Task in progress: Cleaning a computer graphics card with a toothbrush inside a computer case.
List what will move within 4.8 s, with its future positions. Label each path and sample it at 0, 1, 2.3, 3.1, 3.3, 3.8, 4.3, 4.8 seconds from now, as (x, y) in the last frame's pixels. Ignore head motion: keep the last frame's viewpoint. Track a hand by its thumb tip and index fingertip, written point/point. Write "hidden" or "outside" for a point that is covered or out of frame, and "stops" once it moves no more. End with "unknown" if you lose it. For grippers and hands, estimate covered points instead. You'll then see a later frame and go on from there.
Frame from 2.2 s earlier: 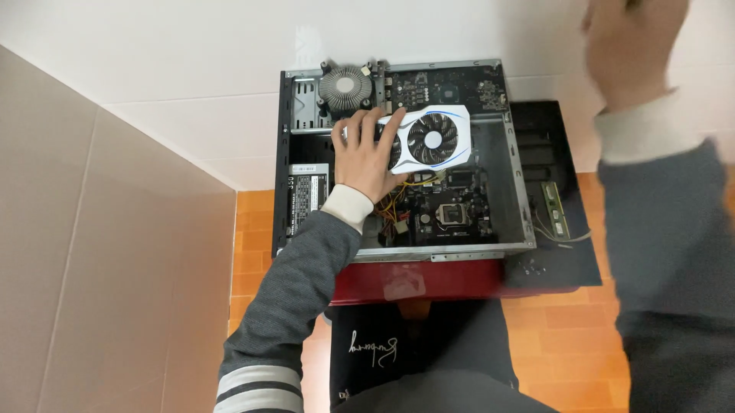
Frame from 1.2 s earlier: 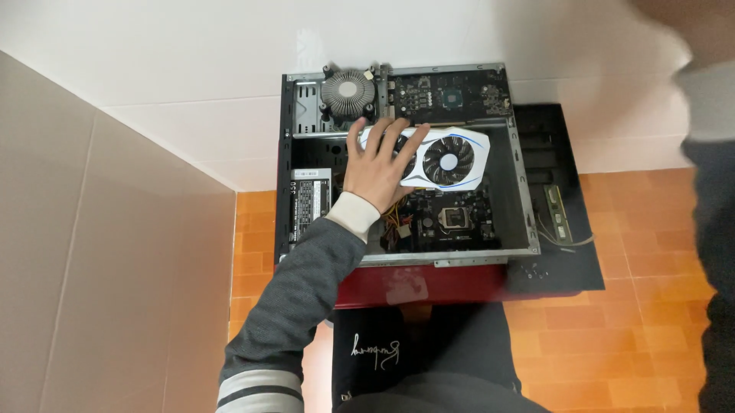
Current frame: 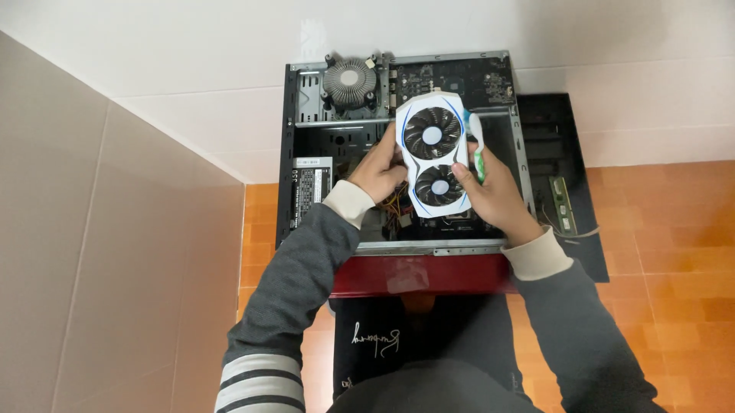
white dual-fan graphics card cooler: (435, 157) (423, 168) (422, 161) (414, 163) (414, 161) (413, 162) (418, 161) (419, 163)
green and white toothbrush: (478, 155) (455, 165) (445, 163) stops
left hand: (399, 174)/(414, 119) (406, 134)/(407, 132) (396, 133)/(398, 126) (390, 128)/(393, 118) (387, 128)/(391, 119) (389, 127)/(394, 123) stops
right hand: (450, 163)/(451, 146) (436, 177)/(444, 167) (450, 171)/(449, 179) stops

